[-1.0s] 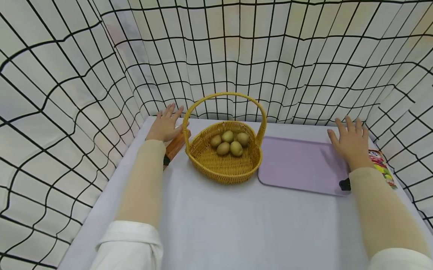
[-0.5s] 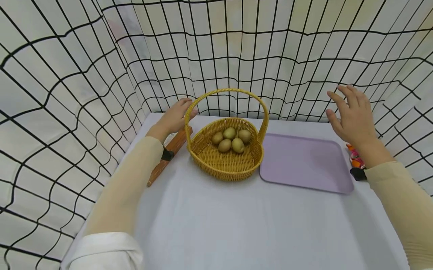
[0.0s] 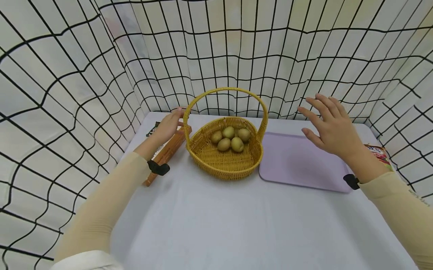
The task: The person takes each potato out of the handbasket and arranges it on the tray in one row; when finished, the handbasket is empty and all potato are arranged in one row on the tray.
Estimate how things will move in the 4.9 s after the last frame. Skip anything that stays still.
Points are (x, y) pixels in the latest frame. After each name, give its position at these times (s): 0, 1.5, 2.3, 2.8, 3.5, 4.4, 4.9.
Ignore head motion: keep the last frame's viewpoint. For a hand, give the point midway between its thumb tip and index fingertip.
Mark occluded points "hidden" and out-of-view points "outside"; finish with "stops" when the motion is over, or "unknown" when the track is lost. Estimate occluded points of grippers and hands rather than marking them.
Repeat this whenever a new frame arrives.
left hand: (178, 111) (184, 141) stops
right hand: (292, 118) (233, 138) (222, 133) (219, 133) (229, 143) stops

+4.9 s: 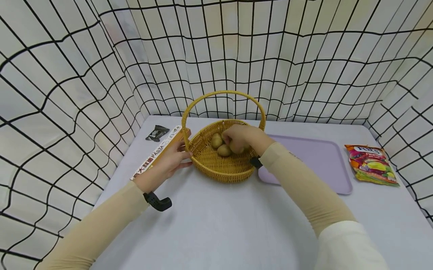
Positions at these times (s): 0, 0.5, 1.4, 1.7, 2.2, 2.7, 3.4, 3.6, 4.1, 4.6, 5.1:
yellow-brown potato: hidden hidden (243, 144) (253, 144) (269, 148) (278, 150) (272, 148) (272, 147) (275, 152) (275, 156) (273, 156)
right hand: (226, 145) (223, 145) (234, 144) (244, 146) (259, 148) (267, 149) (260, 144) (260, 144) (265, 150) stops

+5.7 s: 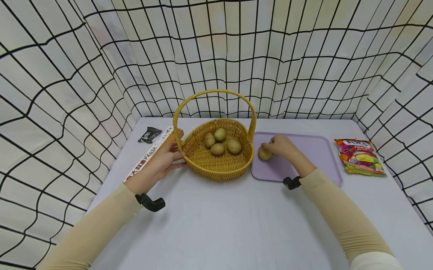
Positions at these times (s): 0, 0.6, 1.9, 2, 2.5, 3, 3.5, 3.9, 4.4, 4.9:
right hand: (260, 148) (256, 142) (225, 137) (224, 137) (219, 136) (219, 139) (220, 141) (218, 145) stops

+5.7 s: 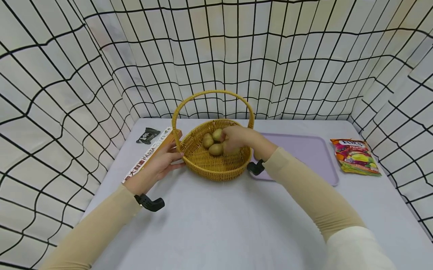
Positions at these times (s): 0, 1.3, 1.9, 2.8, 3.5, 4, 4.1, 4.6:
yellow-brown potato: (229, 146) (256, 142) (272, 146) (276, 151) stops
right hand: (216, 144) (245, 141) (259, 142) (262, 149) (262, 147) (262, 143) (262, 142) (253, 134)

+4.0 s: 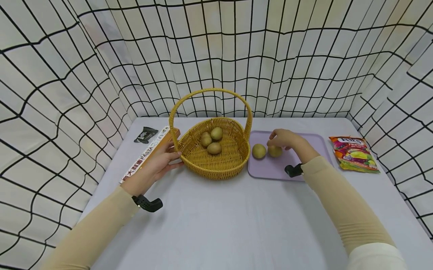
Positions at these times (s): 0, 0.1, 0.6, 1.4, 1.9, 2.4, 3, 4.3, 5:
right hand: (261, 141) (261, 140) (251, 133) (230, 135) (222, 136) (214, 139) (209, 138) (204, 147) (206, 147)

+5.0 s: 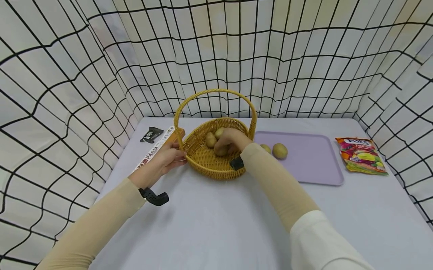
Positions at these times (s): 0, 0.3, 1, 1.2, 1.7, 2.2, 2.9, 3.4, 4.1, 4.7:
yellow-brown potato: (221, 150) (223, 149) (234, 144) (238, 144) (252, 143) (273, 143) (298, 147) (294, 152) stops
right hand: (210, 147) (214, 145) (226, 141) (231, 141) (245, 141) (261, 141) (286, 146) (281, 149) (277, 146) (274, 137)

